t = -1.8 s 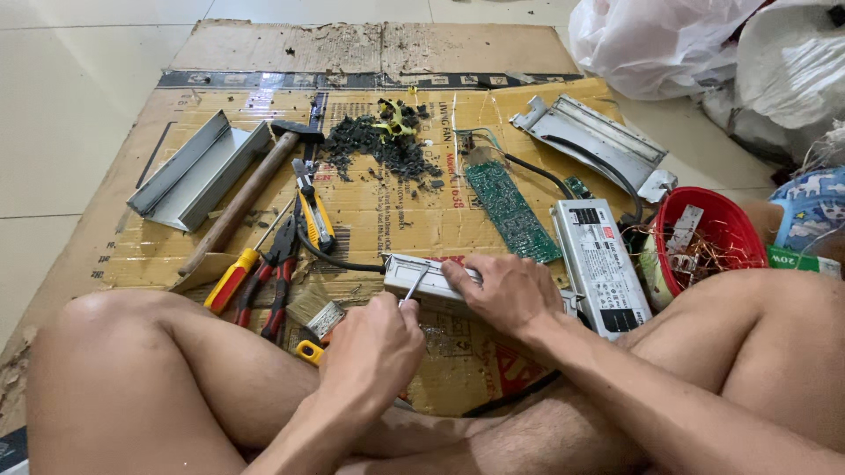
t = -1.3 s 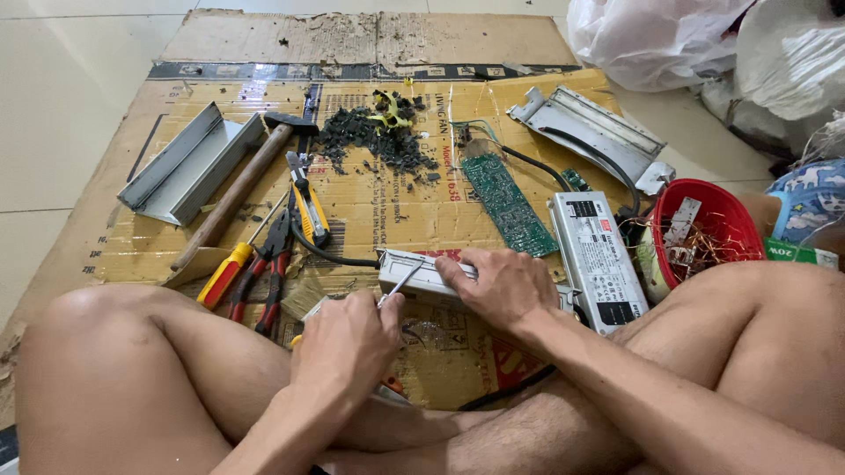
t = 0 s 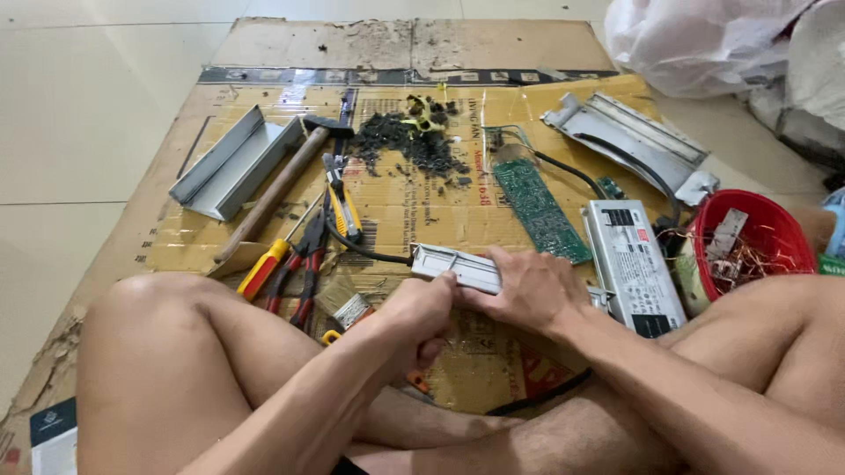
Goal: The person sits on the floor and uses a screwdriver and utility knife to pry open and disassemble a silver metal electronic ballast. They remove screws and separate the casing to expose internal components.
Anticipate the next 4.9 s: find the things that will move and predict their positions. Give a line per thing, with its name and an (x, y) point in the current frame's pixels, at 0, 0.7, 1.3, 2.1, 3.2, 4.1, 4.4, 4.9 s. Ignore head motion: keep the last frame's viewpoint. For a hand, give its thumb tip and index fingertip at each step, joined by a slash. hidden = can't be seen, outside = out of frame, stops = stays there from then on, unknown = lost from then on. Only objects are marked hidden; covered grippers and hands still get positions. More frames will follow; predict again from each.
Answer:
amber-handled flat screwdriver: (442, 277) (450, 276) (466, 288) (461, 289) (441, 296) (458, 286) (445, 290) (449, 293)
left hand: (447, 276)/(457, 316) (455, 276)/(462, 310) (480, 288)/(497, 328) (466, 284)/(473, 346) (436, 303)/(423, 338) (454, 281)/(471, 335) (454, 286)/(433, 334) (460, 291)/(436, 322)
right hand: (453, 300)/(488, 274) (464, 295)/(493, 273) (471, 302)/(493, 274) (463, 292)/(493, 270) (475, 274)/(520, 287) (479, 268)/(497, 272) (477, 272)/(502, 284) (476, 271)/(500, 280)

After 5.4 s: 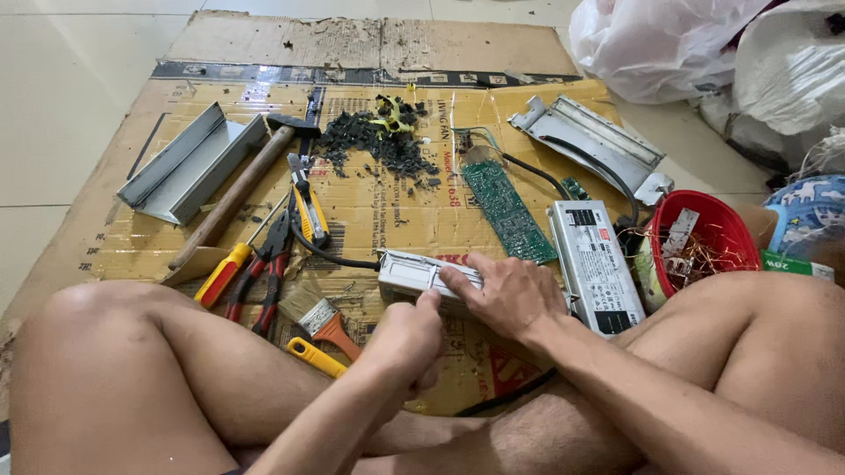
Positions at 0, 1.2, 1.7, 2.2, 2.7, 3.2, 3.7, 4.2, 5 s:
amber-handled flat screwdriver: (429, 290) (431, 294) (411, 315) (393, 308) (405, 305) (403, 319) (396, 315) (407, 315) (406, 292)
left hand: (428, 287)/(442, 336) (436, 290)/(442, 347) (423, 316)/(405, 334) (402, 312)/(386, 328) (414, 309)/(397, 332) (415, 324)/(400, 346) (404, 319)/(384, 333) (414, 321)/(395, 330) (392, 311)/(387, 320)
right hand: (445, 276)/(463, 275) (449, 272)/(471, 279) (422, 260)/(444, 275) (431, 269)/(453, 279) (471, 311)/(483, 277) (456, 306)/(477, 267) (437, 301)/(467, 293) (449, 269)/(470, 284) (440, 310)/(481, 292)

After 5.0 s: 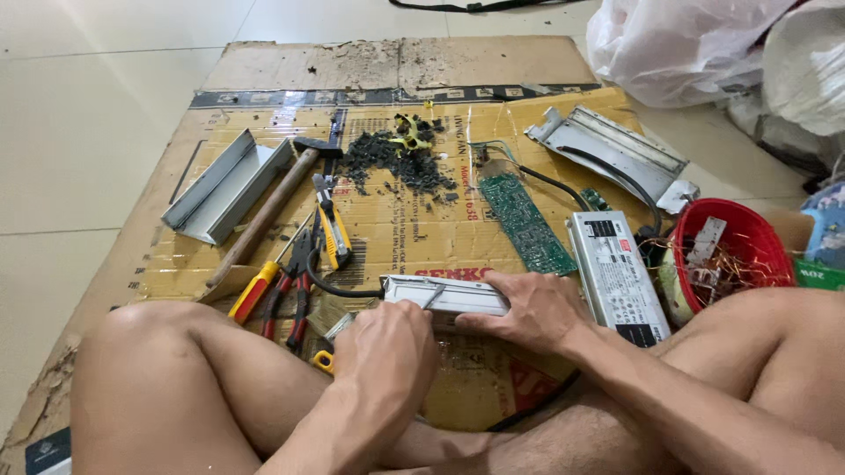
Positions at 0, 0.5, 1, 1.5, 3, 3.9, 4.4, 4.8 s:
amber-handled flat screwdriver: (425, 306) (431, 312) (429, 311) (439, 304) (410, 296) (418, 301) (432, 292) (431, 288)
left hand: (411, 326)/(407, 334) (431, 309)/(437, 373) (435, 313)/(422, 346) (437, 301)/(452, 341) (396, 307)/(389, 320) (429, 314)/(427, 354) (423, 292)/(423, 336) (430, 292)/(414, 327)
right hand: (458, 324)/(499, 306) (453, 327)/(481, 298) (456, 323)/(485, 301) (458, 313)/(470, 292) (458, 336)/(473, 270) (454, 328)/(488, 297) (460, 321)/(487, 286) (471, 323)/(487, 283)

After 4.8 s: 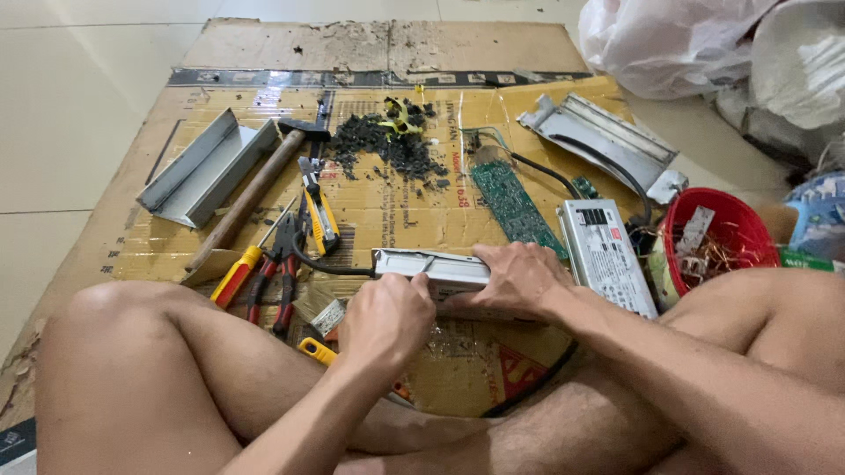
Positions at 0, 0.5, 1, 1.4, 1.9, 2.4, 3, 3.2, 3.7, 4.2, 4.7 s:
silver metal ballast with black cable: (446, 273) (444, 284) (439, 268) (428, 269) (430, 280) stops
amber-handled flat screwdriver: (421, 274) (408, 299) (405, 291) (375, 292) (402, 282) (412, 287) (409, 289) (408, 307) stops
orange-handled paintbrush: (329, 318) (329, 318) (329, 318) (329, 318) (329, 318) (329, 318) (329, 318) (329, 318) (325, 318) (333, 309) (303, 282)
left hand: (421, 278)/(404, 314) (417, 304)/(398, 326) (416, 290)/(400, 316) (384, 296)/(359, 317) (393, 298)/(385, 324) (413, 291)/(415, 330) (422, 299)/(414, 336) (380, 282)/(409, 320) (362, 326)/(358, 323) (400, 385)/(372, 349) (279, 232)/(282, 226)
right hand: (462, 311)/(478, 271) (440, 318)/(470, 271) (441, 294)/(478, 266) (434, 299)/(460, 268) (445, 319)/(454, 285) (424, 318)/(450, 276) (435, 320)/(459, 284) (435, 312)/(458, 280) (433, 324)/(471, 282) (444, 311)/(454, 256) (441, 315)/(464, 279)

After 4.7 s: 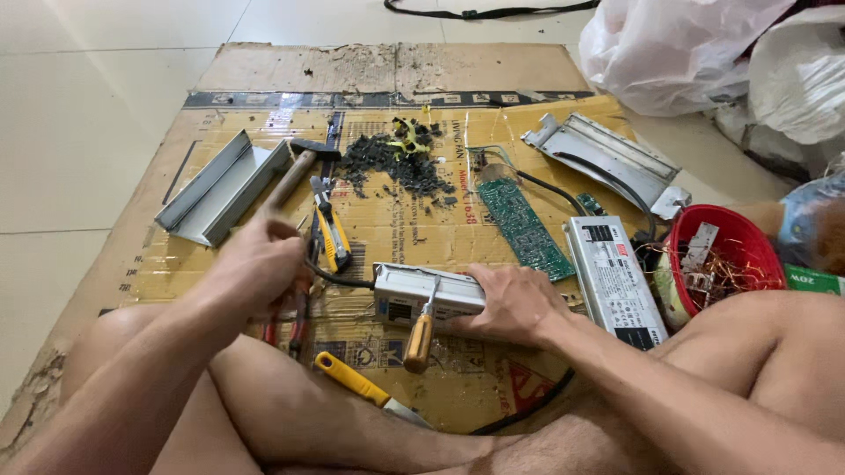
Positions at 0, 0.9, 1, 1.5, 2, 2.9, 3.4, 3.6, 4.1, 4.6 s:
amber-handled flat screwdriver: (425, 318) (461, 346) (459, 345) (420, 331) (410, 331) (419, 325) (427, 306) (433, 298) (431, 307) (427, 308)
orange-handled paintbrush: (318, 298) (264, 251) stops
left hand: (302, 252)/(303, 246) (483, 356)/(463, 366) (474, 351)/(454, 375) (419, 342)/(415, 369) (407, 338)/(403, 374) (422, 332)/(407, 362) (409, 321)/(404, 335) (424, 319)/(418, 331) (437, 321)/(435, 374) (434, 317)/(422, 357)
right hand: (455, 331)/(477, 295) (462, 313)/(479, 300) (467, 322)/(488, 307) (443, 293)/(459, 284) (437, 286)/(461, 276) (451, 288)/(477, 313) (443, 316)/(464, 269) (445, 323)/(456, 267) (440, 325)/(469, 303) (438, 332)/(470, 304)

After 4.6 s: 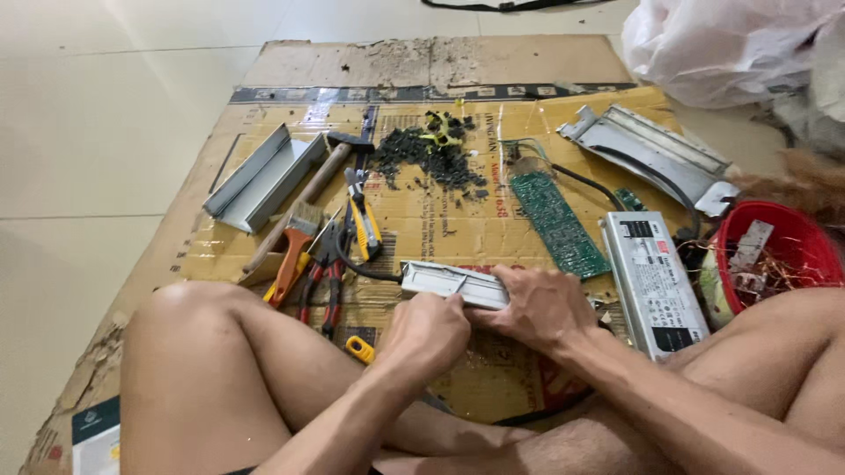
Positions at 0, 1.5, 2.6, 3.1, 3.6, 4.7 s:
silver metal ballast with black cable: (471, 288) (472, 283) (473, 283) (474, 286) (474, 283) (495, 290)
amber-handled flat screwdriver: (456, 294) (448, 295) (454, 288) (458, 306) (472, 284) (461, 300)
left hand: (463, 301)/(450, 341) (453, 297)/(436, 325) (459, 289)/(463, 347) (468, 302)/(468, 361) (470, 283)/(489, 312) (472, 298)/(471, 353)
right hand: (466, 319)/(499, 294) (461, 320)/(481, 272) (473, 310)/(484, 257) (469, 306)/(499, 282) (503, 302)/(506, 289) (526, 334)/(545, 296)

